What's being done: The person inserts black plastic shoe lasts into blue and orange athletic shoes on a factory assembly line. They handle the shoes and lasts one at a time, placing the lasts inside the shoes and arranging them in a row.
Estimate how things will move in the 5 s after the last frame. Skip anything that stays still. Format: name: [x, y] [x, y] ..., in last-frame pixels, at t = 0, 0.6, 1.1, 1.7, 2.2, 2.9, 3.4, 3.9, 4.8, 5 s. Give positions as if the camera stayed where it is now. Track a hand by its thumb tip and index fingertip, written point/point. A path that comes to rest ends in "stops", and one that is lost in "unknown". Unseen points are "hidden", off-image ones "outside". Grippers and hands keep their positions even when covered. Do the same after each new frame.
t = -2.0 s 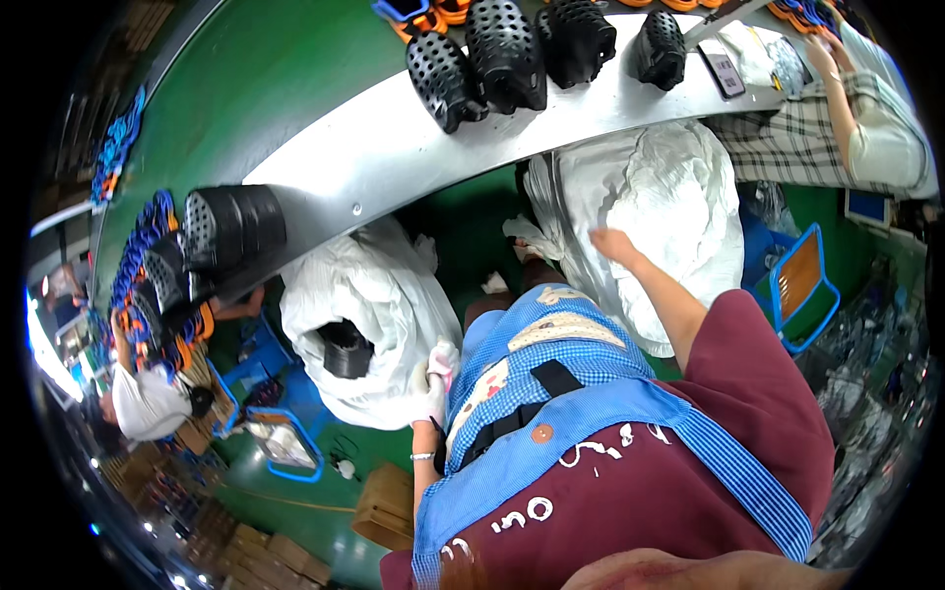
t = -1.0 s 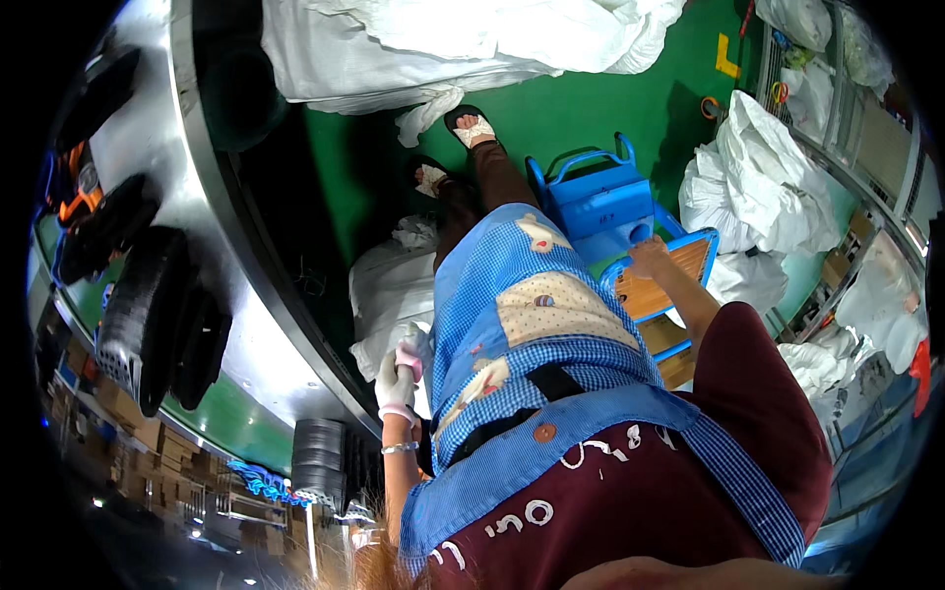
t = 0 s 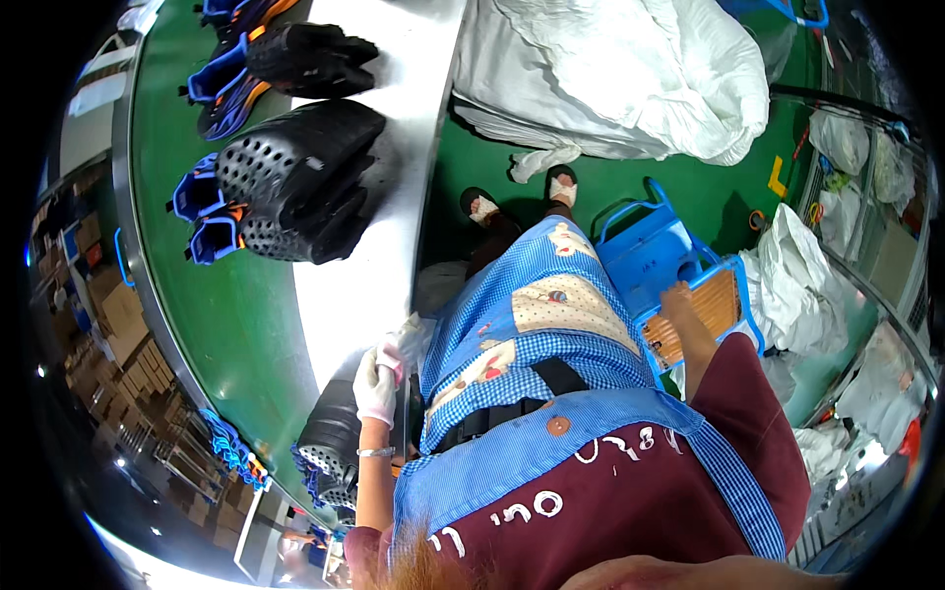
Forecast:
blue chair with wooden backrest: [672, 283] [651, 240] [654, 229] hidden hidden hidden hidden hidden hidden hidden
white work glove with pink cuff: [402, 347] [395, 347] [362, 309] [357, 302] [340, 297] [314, 334] [297, 325] [281, 361] [299, 349] [302, 355]
left hand: [383, 361]/[387, 350] [368, 365]/[369, 353] [339, 328]/[340, 318] [348, 333]/[343, 320] [327, 322]/[327, 321] [317, 333]/[304, 336] [328, 335]/[312, 343] [299, 346]/[291, 348] [300, 366]/[285, 367] [293, 386]/[280, 387]
right hand: [663, 311]/[666, 298] [633, 286]/[634, 266] [610, 273]/[615, 251] [563, 153]/[566, 138] [517, 137]/[525, 129] [340, 321]/[349, 315] [282, 295]/[295, 312] [293, 351]/[273, 350] [292, 342]/[294, 351] [300, 336]/[301, 342]

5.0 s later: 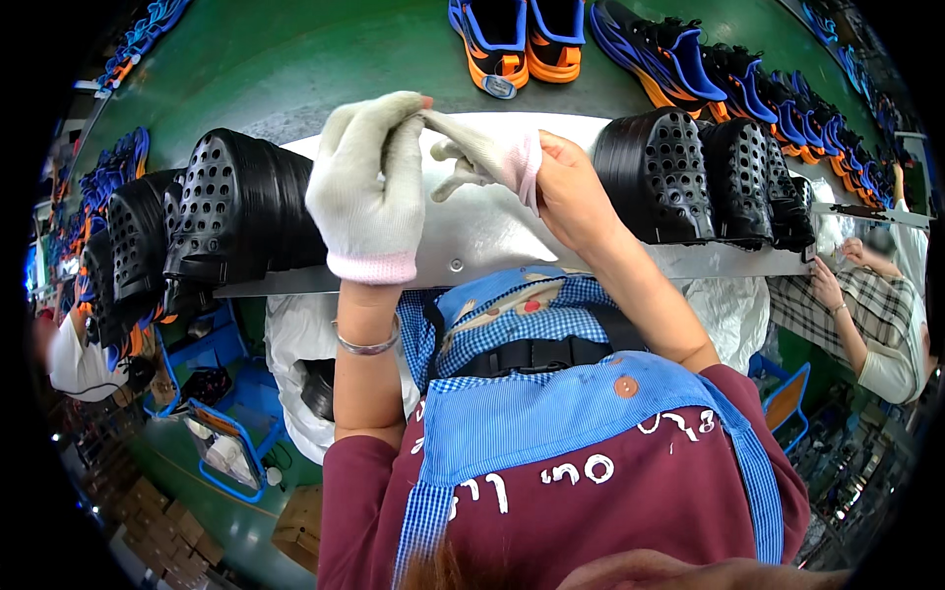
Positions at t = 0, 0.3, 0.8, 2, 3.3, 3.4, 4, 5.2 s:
white work glove with pink cuff: [490, 155] [492, 166] [499, 158] [525, 168] [530, 121] [535, 124] [520, 141] hidden
blue and orange shoe with tag: [490, 43] [490, 43] [490, 43] [490, 43] [490, 43] [490, 43] [490, 43] [387, 41]
left hand: [424, 132]/[432, 105] [494, 186]/[484, 172] [576, 227]/[572, 215] [427, 163]/[419, 133] [559, 199]/[558, 185] [565, 211]/[564, 205] [533, 206]/[527, 190] [397, 73]/[390, 67]
right hand: [508, 148]/[481, 142] [495, 187]/[483, 175] [472, 121]/[431, 151] [530, 81]/[430, 144] [545, 66]/[501, 50] [522, 96]/[499, 73] [477, 136]/[478, 103] [795, 219]/[802, 194]

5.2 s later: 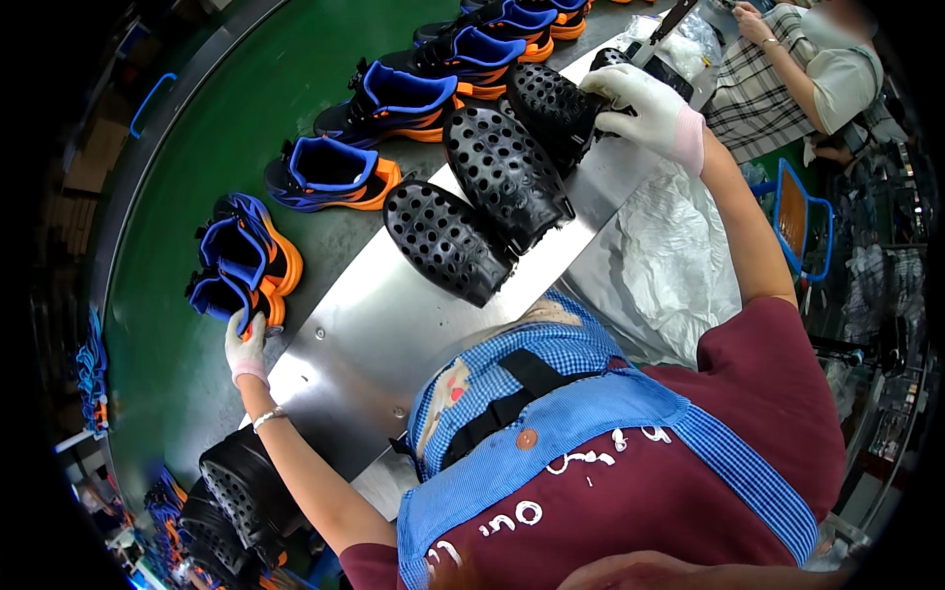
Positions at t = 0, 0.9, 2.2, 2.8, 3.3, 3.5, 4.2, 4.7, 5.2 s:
blue and orange shoe with tag: [233, 301] [246, 265] [245, 284] [258, 276] [259, 274] [248, 280] [222, 329] [215, 350] [215, 350]
blue and orange shoe: [253, 243] [253, 243] [253, 243] [253, 243] [253, 243] [253, 243] [253, 243] [253, 243] [232, 256]
black perforated plastic shoe last: [552, 103] [499, 71] [273, 246] [257, 264] [255, 263] hidden hidden hidden hidden
black perforated plastic shoe last: [613, 65] hidden hidden hidden hidden hidden hidden [621, 94] [613, 92]
left hand: [257, 320]/[252, 317] [246, 273]/[260, 246] [301, 291]/[271, 281] [310, 267]/[301, 266] [310, 263]/[305, 269] [283, 278]/[286, 287] [250, 331]/[251, 337] [231, 328]/[204, 309] [225, 274]/[198, 265]
right hand: [602, 115]/[586, 86] [568, 121]/[536, 60] [266, 250]/[276, 211] [264, 280]/[267, 264] [248, 280]/[250, 269] [238, 300]/[248, 275] [594, 90]/[578, 73] [641, 90]/[644, 74] [629, 111]/[645, 89]

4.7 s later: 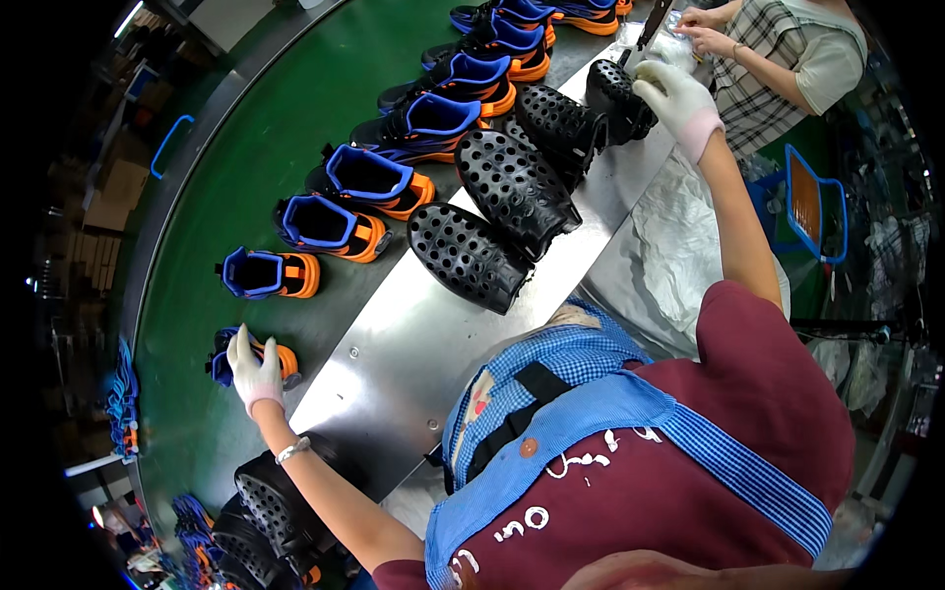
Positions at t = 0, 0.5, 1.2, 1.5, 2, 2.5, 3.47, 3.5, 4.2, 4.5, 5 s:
blue and orange shoe: [269, 274] [267, 277] [285, 288] [265, 303] [265, 303] [270, 304] [263, 322] [259, 320] [237, 392] stops
blue and orange shoe with tag: [331, 227] [331, 227] [331, 227] [331, 227] [331, 227] [331, 227] [331, 227] [331, 227] [331, 227] [295, 296] [290, 301]
black perforated plastic shoe last: [617, 97] [612, 97] [574, 50] [320, 294] [290, 328] [272, 298] hidden hidden hidden hidden hidden
left hand: [267, 343]/[240, 327] [260, 293]/[234, 285] [314, 294]/[304, 293] [289, 337]/[286, 269] [284, 328]/[299, 307] [321, 294]/[312, 287] [312, 311]/[309, 308] [308, 313]/[306, 311] [298, 321]/[274, 309] [328, 304]/[314, 298] [326, 316]/[305, 303]
right hand: [634, 91]/[636, 75] [629, 113]/[641, 90] [603, 86]/[614, 52] [371, 279]/[327, 244] [305, 321]/[312, 284] [271, 295]/[275, 267] [263, 329]/[261, 310] [266, 330]/[262, 313] [576, 84]/[568, 69] [581, 148]/[575, 112] [606, 138]/[600, 100]

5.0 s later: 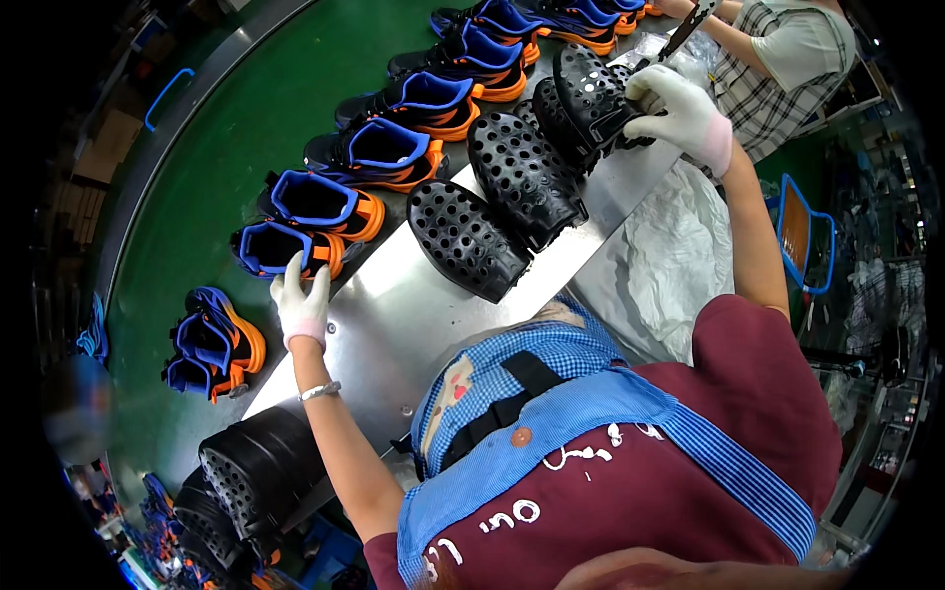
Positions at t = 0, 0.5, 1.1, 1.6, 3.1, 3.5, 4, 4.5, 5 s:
blue and orange shoe with tag: [285, 251] [256, 265] [256, 265] [270, 258] [243, 293] [227, 313] stops
black perforated plastic shoe last: [595, 97] [325, 289] [294, 272] [275, 248] hidden hidden hidden hidden hidden
black perforated plastic shoe last: hidden hidden hidden hidden [627, 103] [627, 104] [629, 80] [631, 75] [531, 58]
left hand: [322, 270]/[300, 255] [257, 285]/[281, 232] [263, 286]/[280, 275] [331, 268]/[314, 260] [264, 319]/[232, 293] [297, 300]/[272, 279] [300, 293]/[280, 274] [325, 295]/[310, 275] [339, 247]/[315, 208]
right hand: [632, 131]/[632, 97] [389, 299]/[340, 257] [305, 282]/[308, 243] [281, 262]/[286, 244] [643, 110]/[653, 92] [644, 126]/[654, 104] [650, 99]/[665, 79] [644, 93]/[657, 74] [577, 92]/[577, 47]

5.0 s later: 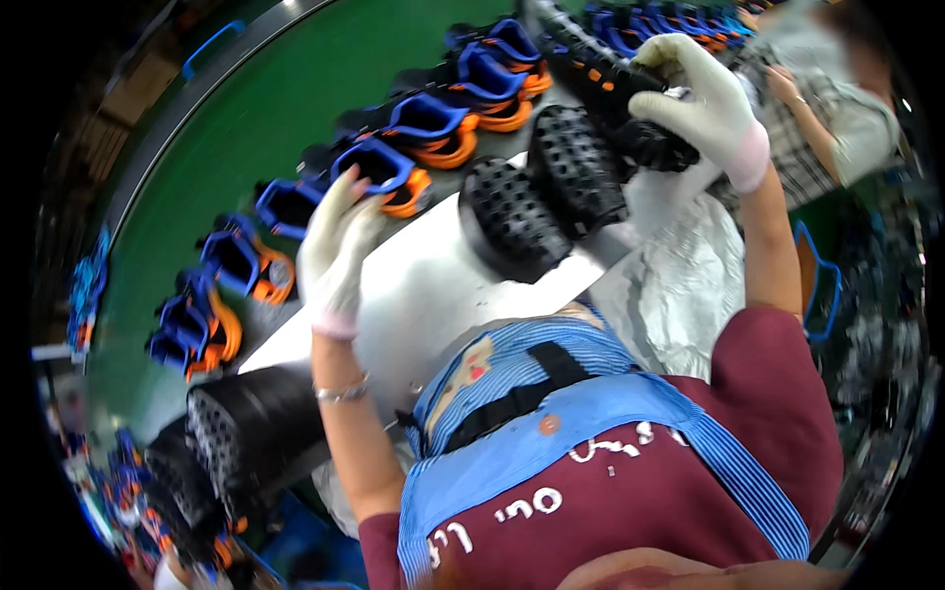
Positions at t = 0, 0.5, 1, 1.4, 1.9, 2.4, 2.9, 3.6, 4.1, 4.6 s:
blue and orange shoe: [298, 209] [298, 209] [274, 231] [277, 227] [271, 232] [247, 249] stops
black perforated plastic shoe last: [594, 66] [304, 251] [282, 222] [284, 221] hidden hidden hidden hidden hidden hidden
left hand: [371, 218]/[351, 174] [292, 242]/[310, 219] [340, 243]/[318, 229] [349, 235]/[341, 237] [327, 239]/[313, 243] [305, 167]/[304, 169] [300, 178]/[284, 179] [339, 221]/[324, 203] [342, 240]/[315, 210] [327, 244]/[304, 218]
right hand: [635, 107]/[641, 64] [346, 245]/[350, 211] [294, 210]/[321, 187] [277, 242]/[290, 226] [262, 238]/[275, 221] [540, 176]/[522, 139] [581, 252]/[565, 216] [663, 149]/[663, 116] [657, 162]/[655, 131] [671, 163]/[666, 128]

